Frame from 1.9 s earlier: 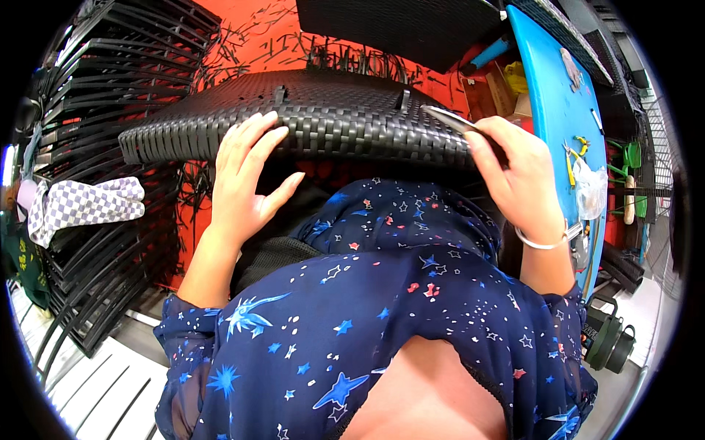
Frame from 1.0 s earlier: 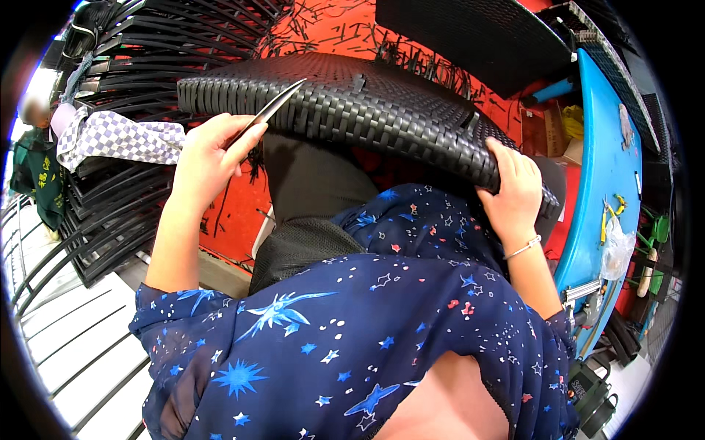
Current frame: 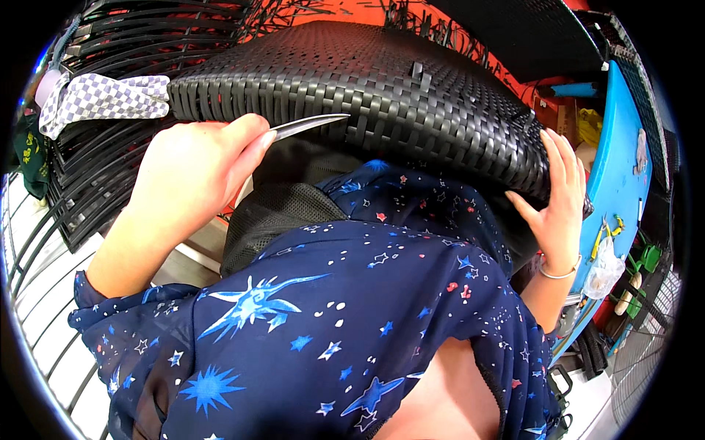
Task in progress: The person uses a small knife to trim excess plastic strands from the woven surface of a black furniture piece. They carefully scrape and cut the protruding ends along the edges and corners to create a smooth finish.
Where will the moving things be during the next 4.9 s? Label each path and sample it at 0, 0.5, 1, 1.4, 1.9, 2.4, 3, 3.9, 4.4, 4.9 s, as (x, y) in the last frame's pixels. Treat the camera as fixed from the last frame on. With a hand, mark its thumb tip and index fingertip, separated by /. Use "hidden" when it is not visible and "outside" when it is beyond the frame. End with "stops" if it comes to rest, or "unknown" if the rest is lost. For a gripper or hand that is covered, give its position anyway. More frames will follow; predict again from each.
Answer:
black woven rattan panel: (369, 93) (373, 89) (373, 90) (373, 90) (374, 87) (389, 85) (395, 93) (389, 90) (393, 89) (398, 88)
pointed metal knife tool: (289, 129) (295, 111) (304, 101) (304, 97) (322, 93) (326, 84) (335, 124) (324, 108) (318, 90) (326, 83)
left hand: (258, 144)/(255, 132) (266, 128)/(260, 118) (285, 105)/(275, 98) (287, 101)/(279, 92) (312, 92)/(288, 89) (356, 90)/(312, 86) (351, 138)/(309, 128) (336, 119)/(303, 107) (319, 102)/(277, 88) (339, 95)/(297, 77)
right hand: (520, 190)/(544, 133) (472, 169)/(487, 108) unknown

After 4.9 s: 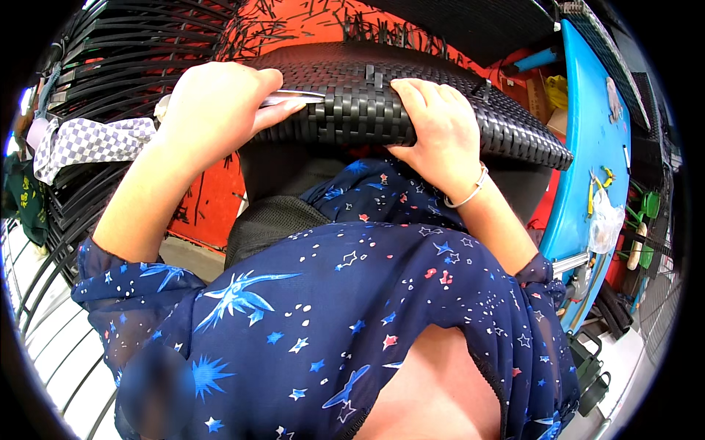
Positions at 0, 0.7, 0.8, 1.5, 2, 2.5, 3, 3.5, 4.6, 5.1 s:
pointed metal knife tool: (282, 97) (286, 125) (288, 131) (292, 126) (281, 109) (304, 141) (306, 143) (294, 137) (251, 128) (285, 115)
left hand: (295, 105)/(256, 97) (304, 138)/(279, 129) (305, 146)/(281, 134) (304, 136)/(277, 128) (291, 115)/(261, 118) (311, 149)/(276, 146) (317, 158)/(284, 151) (304, 151)/(274, 145) (256, 139)/(213, 147) (289, 124)/(240, 121)

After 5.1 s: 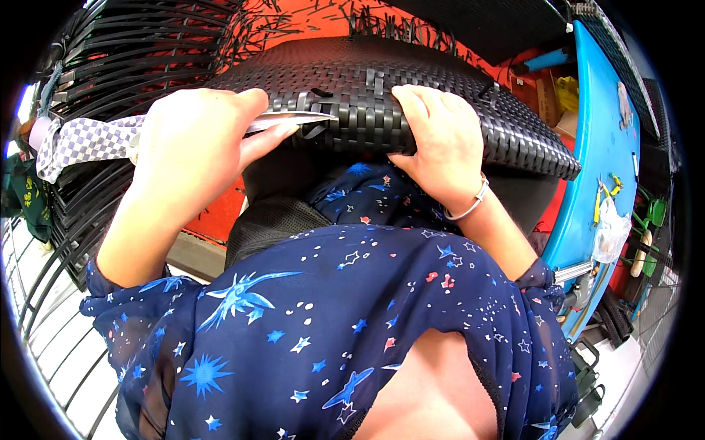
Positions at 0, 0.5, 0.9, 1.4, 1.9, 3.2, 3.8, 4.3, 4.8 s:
black woven rattan panel: (355, 93) (352, 93) (354, 103) (349, 139) (354, 131) (304, 44) hidden outside outside
pointed metal knife tool: (282, 119) (276, 118) (215, 80) (165, 118) (190, 109) (92, 84) hidden (91, 16) (117, 42)
left hand: (287, 129)/(236, 126) (285, 126)/(243, 120) (222, 98)/(198, 101) (182, 138)/(171, 137) (198, 114)/(190, 138) (106, 79)/(112, 90) unknown
right hand: (398, 148)/(397, 92) (394, 147)/(392, 91) (408, 178)/(405, 109) (595, 211)/(586, 205) (577, 134)/(563, 144) outside/(525, 12) unknown

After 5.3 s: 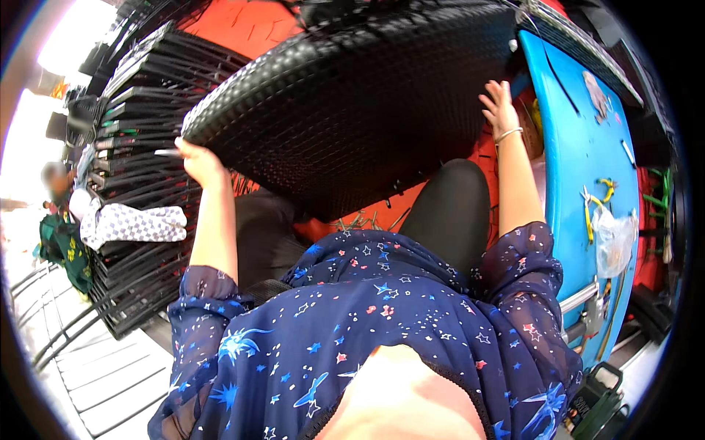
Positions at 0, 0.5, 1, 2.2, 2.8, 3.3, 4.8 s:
black woven rattan panel: (352, 110) (327, 127) (347, 110) (366, 98) (338, 120) (368, 126) (368, 126)
pointed metal knife tool: (170, 153) (193, 220) (190, 199) (182, 198) (181, 207) (266, 199) (397, 122)
left hand: (174, 137)/(195, 130) (194, 204)/(212, 190) (200, 185)/(221, 167) (184, 180)/(206, 174) (182, 188)/(197, 182) (282, 165)/(324, 197) (342, 80)/(330, 88)
right hand: (504, 82)/(489, 83) (410, 136)/(401, 135) (354, 198)/(363, 165) (320, 214)/(320, 193) (309, 231)/(307, 211) (330, 173)/(325, 167) (376, 137)/(357, 158)

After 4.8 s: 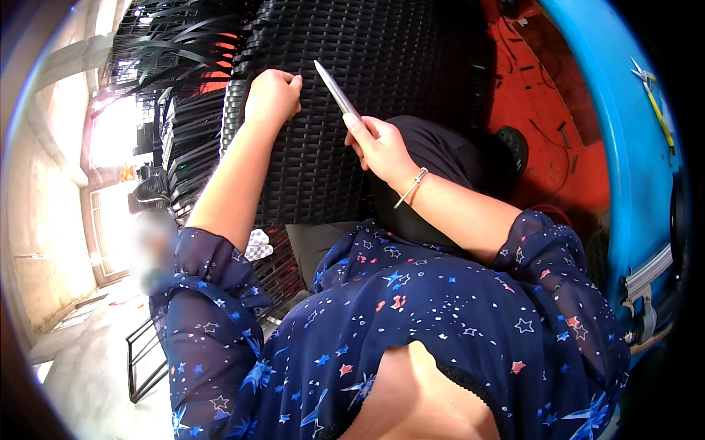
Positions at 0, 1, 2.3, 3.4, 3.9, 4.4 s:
black woven rattan panel: (347, 99) (347, 99) (347, 99) (361, 119) (373, 172) (379, 156)
pointed metal knife tool: (339, 97) (342, 95) (378, 72) (629, 119) stops
left hand: (299, 78)/(298, 90) (267, 64)/(267, 73) (282, 59)/(303, 62) (304, 32)/(316, 65) (353, 69)/(354, 120) (170, 50)/(160, 99)
right hand: (346, 116)/(347, 143) (346, 114)/(348, 141) (386, 96)/(381, 122) outside (280, 35)/(295, 34) (297, 38)/(313, 39)

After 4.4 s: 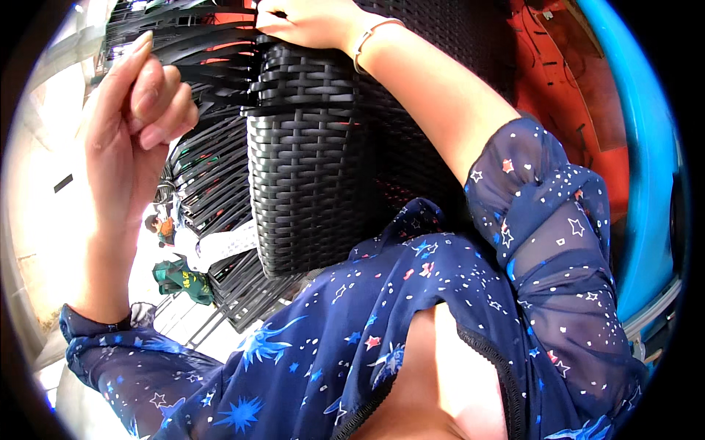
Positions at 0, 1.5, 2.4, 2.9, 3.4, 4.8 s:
black woven rattan panel: (352, 143) (310, 141) stops
black plastic weaving strip: (248, 111) (264, 97) (289, 98) (280, 116) (275, 124) (283, 116)
left hand: (118, 48)/(110, 115) (247, 94)/(241, 103) (240, 109)/(229, 109) (242, 119)/(237, 112) (230, 141)/(228, 123) (245, 119)/(237, 104)
right hand: (257, 25)/(273, 25) (291, 102)/(295, 110) (311, 90)/(313, 99) (278, 109)/(267, 109) (274, 110)/(263, 106) (289, 108)/(270, 106)

